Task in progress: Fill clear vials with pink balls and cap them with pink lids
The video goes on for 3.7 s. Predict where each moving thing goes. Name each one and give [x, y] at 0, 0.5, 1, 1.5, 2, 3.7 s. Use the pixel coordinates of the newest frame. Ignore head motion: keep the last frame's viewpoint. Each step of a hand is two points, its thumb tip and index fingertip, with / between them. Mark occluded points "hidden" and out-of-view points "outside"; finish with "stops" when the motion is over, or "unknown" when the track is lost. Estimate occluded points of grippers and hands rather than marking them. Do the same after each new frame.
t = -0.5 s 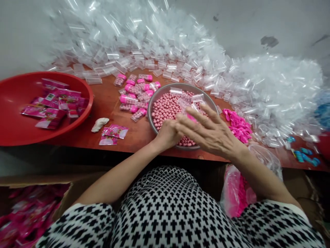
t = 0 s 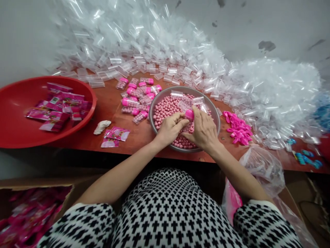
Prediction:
clear plastic vial: [187, 120] [182, 118] [164, 107] [144, 95] stops
pink lid: [189, 114] [184, 113] [167, 102] [150, 92] stops
clear plastic vial: [219, 112] [219, 112] [219, 112] [222, 107] hidden [192, 123]
left hand: [189, 121]/[189, 119] [189, 119]/[188, 117] [162, 93]/[158, 85] [173, 112]/[174, 105] [171, 111]/[173, 104] [193, 123]/[186, 116]
right hand: [182, 129]/[191, 107] [180, 128]/[188, 105] [222, 113]/[221, 111] [220, 112]/[221, 110] [185, 128]/[184, 126] unknown

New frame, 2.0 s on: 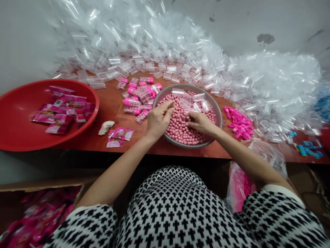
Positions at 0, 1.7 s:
left hand: [173, 108]/[175, 101] [196, 118]/[188, 112]

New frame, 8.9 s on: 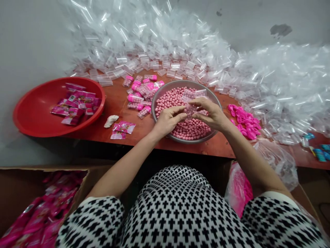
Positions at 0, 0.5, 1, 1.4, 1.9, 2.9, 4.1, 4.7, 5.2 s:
clear plastic vial: [189, 110] [191, 114] [183, 113] [185, 112] [188, 112] [189, 120] [186, 113] stops
pink lid: hidden hidden hidden hidden hidden [196, 120] [193, 110] [191, 117] [191, 110]
left hand: [189, 115]/[190, 108] [189, 117]/[190, 112] [185, 112]/[183, 107] [188, 112]/[184, 107] [189, 113]/[189, 109] [191, 121]/[195, 118] [187, 113]/[189, 109] [186, 117]/[192, 112] [183, 113]/[188, 109]
right hand: [191, 117]/[188, 105] [188, 119]/[191, 116] [202, 113]/[202, 110] [233, 106]/[232, 107] [227, 112]/[228, 114] [196, 125]/[190, 115] [211, 113]/[200, 109] [190, 110]/[186, 115] [198, 95]/[180, 112]

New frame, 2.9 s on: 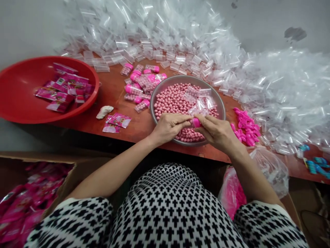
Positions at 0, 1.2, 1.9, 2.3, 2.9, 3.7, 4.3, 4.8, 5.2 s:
clear plastic vial: [190, 123] [187, 115] [185, 115] [184, 115] [169, 102] [150, 86] [150, 86] hidden hidden
pink lid: [196, 123] [195, 112] [192, 119] [193, 111] hidden hidden hidden hidden hidden
clear plastic vial: hidden hidden hidden hidden hidden [204, 117] [190, 110] [189, 114] [184, 111]
left hand: [192, 124]/[196, 120] [188, 114]/[190, 110] [186, 119]/[194, 114] [184, 114]/[189, 109] unknown
right hand: [196, 128]/[191, 117] [216, 119]/[203, 112] [191, 111]/[187, 116] [202, 95]/[181, 112] [208, 92]/[211, 97] [202, 121]/[199, 115] [185, 122]/[191, 112] [190, 118]/[189, 114] [195, 120]/[193, 117]

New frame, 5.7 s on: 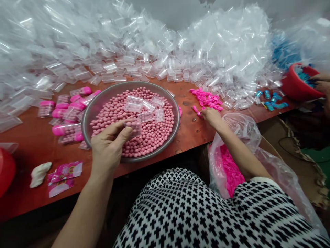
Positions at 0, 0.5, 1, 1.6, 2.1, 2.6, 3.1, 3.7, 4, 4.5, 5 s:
clear plastic vial: [134, 128] [138, 126] [131, 132] [129, 132] [127, 125] [128, 125] [52, 88] [37, 115] [37, 115] hidden hidden
pink lid: [197, 111] [192, 106] [123, 125] [125, 127] [124, 118] [125, 118] [50, 81] [33, 105] [33, 105] hidden hidden
clear plastic vial: hidden hidden hidden hidden hidden hidden [148, 110] [129, 115] [135, 125] [130, 124] [126, 123]
left hand: [134, 125]/[131, 120] [136, 130]/[138, 122] [137, 134]/[142, 127] [133, 133]/[140, 129] [126, 126]/[130, 118] [126, 126]/[130, 119] [63, 89]/[49, 78] [131, 128]/[127, 118] [134, 133]/[138, 128] [101, 129]/[105, 117] [126, 128]/[129, 118]
right hand: [202, 114]/[202, 115] [189, 111]/[189, 103] [138, 132]/[134, 126] [138, 133]/[137, 131] [133, 136]/[122, 107] [131, 130]/[131, 109] [146, 112]/[141, 104] [126, 122]/[133, 105] [133, 137]/[130, 124] [136, 127]/[134, 127] [126, 135]/[129, 118]

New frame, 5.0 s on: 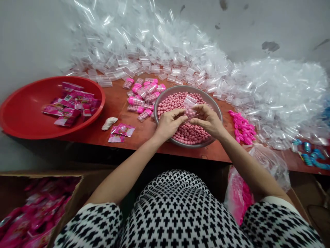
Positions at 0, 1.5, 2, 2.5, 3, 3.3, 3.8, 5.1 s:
clear plastic vial: [189, 114] [198, 121] [194, 120] [192, 122] [191, 122] [190, 122] [190, 123] [151, 94]
pink lid: hidden [233, 117] [200, 122] [196, 119] [196, 123] [194, 125] [198, 120] [159, 88]
left hand: [188, 117]/[189, 112] [200, 120]/[199, 117] [196, 120]/[195, 118] [193, 123]/[197, 119] [193, 127]/[198, 125] [194, 127]/[197, 128] [194, 122]/[196, 118] [172, 110]/[175, 101]
right hand: [190, 121]/[192, 112] [225, 120]/[228, 116] [200, 120]/[198, 117] [197, 123]/[193, 117] [197, 129]/[190, 121] [196, 129]/[190, 122] [212, 124]/[205, 115] [209, 111]/[205, 108]

